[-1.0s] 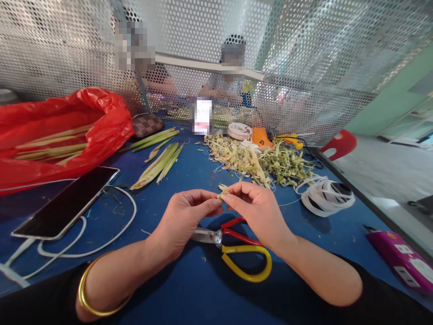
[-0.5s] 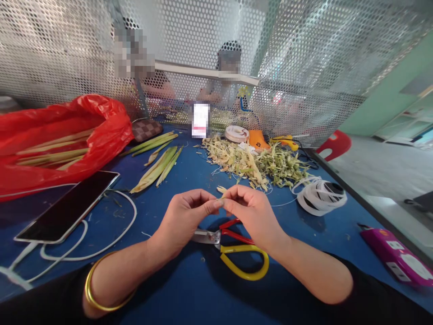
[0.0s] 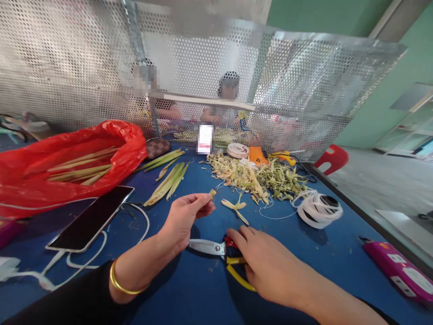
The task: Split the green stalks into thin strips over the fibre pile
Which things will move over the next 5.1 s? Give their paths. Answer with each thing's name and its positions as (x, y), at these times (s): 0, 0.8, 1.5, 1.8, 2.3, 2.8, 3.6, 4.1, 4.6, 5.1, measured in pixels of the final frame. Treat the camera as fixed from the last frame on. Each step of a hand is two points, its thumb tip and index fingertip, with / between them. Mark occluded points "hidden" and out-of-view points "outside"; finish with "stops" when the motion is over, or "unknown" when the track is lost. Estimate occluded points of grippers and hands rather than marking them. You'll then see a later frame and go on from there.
scissors with red and yellow handles: (225, 251) (252, 210) (254, 207) (253, 208) (226, 253) (229, 252) stops
woven leaf figure with wings: (235, 208) (235, 208) (235, 208) (235, 208) (235, 208) (235, 208) (238, 208) (236, 173) (246, 184) (241, 183)
small folded leaf piece: (212, 193) (217, 173) (232, 180) (232, 180) (229, 169) (256, 210) hidden hidden hidden hidden
left hand: (212, 194)/(211, 201) (219, 172)/(217, 179) (238, 182)/(233, 189) (238, 182)/(233, 188) (228, 163)/(223, 168) (259, 209)/(258, 217) (233, 206)/(235, 209) (234, 175)/(232, 177) (245, 185)/(241, 187) (244, 182)/(242, 184)
right hand: (250, 265)/(228, 238) (248, 236)/(247, 203) (254, 218)/(249, 209) (254, 214)/(247, 212) (243, 271)/(238, 254) (256, 216)/(255, 212) (258, 208)/(257, 212) (264, 174)/(264, 176) (254, 186)/(253, 188) (279, 181)/(276, 181)

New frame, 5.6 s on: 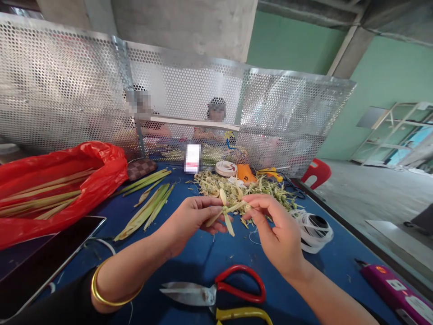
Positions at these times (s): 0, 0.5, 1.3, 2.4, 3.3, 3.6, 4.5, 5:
woven leaf figure with wings: (226, 210) (225, 207) (240, 216) (243, 233) (238, 219) (238, 219) (234, 215) (237, 217)
left hand: (226, 209)/(228, 208) (226, 206)/(224, 203) (237, 216)/(236, 219) (243, 234)/(242, 234) (237, 217)/(239, 216) (239, 220)/(240, 217) (231, 208)/(234, 214) (237, 220)/(240, 223)
right hand: (255, 210)/(250, 210) (251, 210)/(247, 213) (244, 209)/(242, 211) (241, 217)/(241, 220) (245, 217)/(235, 222) (242, 217)/(238, 222) (246, 218)/(235, 217) (242, 220)/(241, 224)

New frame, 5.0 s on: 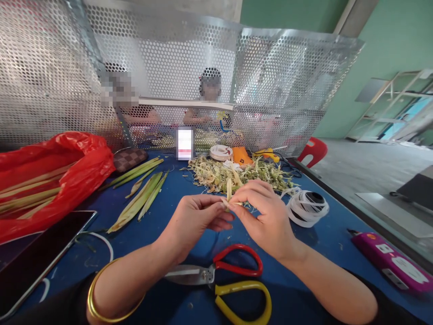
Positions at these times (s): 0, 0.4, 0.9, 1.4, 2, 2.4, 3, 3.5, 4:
woven leaf figure with wings: (227, 201) (225, 202) (222, 199) (225, 196) (223, 196) (226, 201) (225, 204) (221, 196) (219, 190)
left hand: (230, 204)/(233, 207) (225, 196)/(229, 202) (223, 194)/(225, 199) (224, 193)/(226, 196) (222, 193)/(225, 197) (229, 199)/(230, 201) (230, 202)/(229, 201) (219, 192)/(222, 197) (212, 189)/(218, 191)
right hand: (235, 203)/(234, 208) (228, 211)/(228, 200) (227, 217)/(228, 200) (237, 204)/(233, 200) (225, 216)/(228, 206) (234, 207)/(228, 210) (233, 207)/(230, 214) (238, 205)/(232, 206) (233, 209)/(231, 211)

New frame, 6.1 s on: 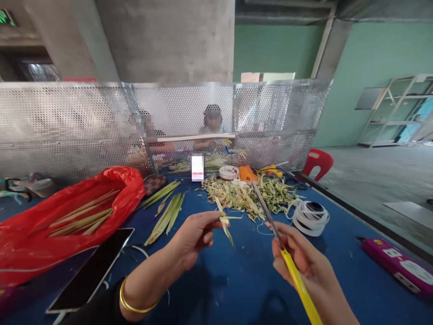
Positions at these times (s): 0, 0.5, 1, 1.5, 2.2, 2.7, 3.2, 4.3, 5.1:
scissors with red and yellow handles: (281, 244) (245, 217) (244, 232) (244, 229) (243, 231) (246, 230) (250, 223) (251, 228) (250, 234)
woven leaf figure with wings: (225, 220) (229, 244) (230, 249) (223, 226) (233, 239) (237, 239) (241, 232) (240, 239) (211, 207)
left hand: (220, 212)/(222, 218) (230, 237)/(231, 242) (224, 239)/(226, 244) (220, 221)/(218, 227) (233, 228)/(229, 236) (225, 223)/(222, 229) (220, 221)/(220, 215) (237, 240)/(237, 249) (210, 212)/(216, 214)
right hand: (271, 254)/(271, 226) (239, 230)/(240, 213) (247, 244)/(239, 226) (246, 243)/(240, 226) (237, 245)/(242, 222) (239, 244)/(242, 223) (244, 236)/(246, 228) (246, 242)/(245, 222) (250, 255)/(244, 223)

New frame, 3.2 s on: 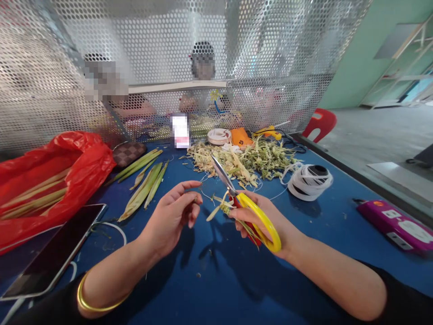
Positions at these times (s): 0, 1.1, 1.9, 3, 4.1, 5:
scissors with red and yellow handles: (237, 196) (238, 202) (238, 208) (235, 203) (236, 204) (223, 234)
woven leaf figure with wings: (225, 207) (224, 214) (185, 180) (186, 183) (185, 186) (190, 180)
left hand: (199, 196)/(200, 188) (220, 217)/(219, 226) (183, 186)/(192, 188) (188, 198)/(191, 194) (188, 196)/(188, 200) (181, 194)/(191, 190)
right hand: (228, 212)/(233, 201) (231, 217)/(231, 193) (236, 229)/(230, 195) (245, 210)/(231, 186) (248, 208)/(231, 189) (241, 241)/(228, 229)

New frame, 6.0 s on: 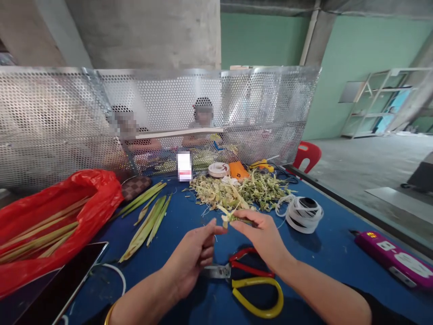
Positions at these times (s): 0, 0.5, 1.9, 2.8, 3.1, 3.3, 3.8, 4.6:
woven leaf figure with wings: (228, 218) (220, 243) (231, 230) (231, 234) stops
left hand: (217, 217)/(226, 232) (207, 216)/(236, 226) (224, 233)/(229, 233) (229, 234)/(231, 245) (229, 235)/(230, 245) (229, 235)/(228, 238) (224, 227)/(229, 235) (228, 233)/(226, 239)
right hand: (233, 220)/(230, 216) (225, 248)/(223, 241) (231, 233)/(227, 239) (232, 235)/(228, 239) (236, 234)/(228, 238) (231, 235)/(225, 235) (232, 234)/(229, 233) (232, 236)/(230, 244)

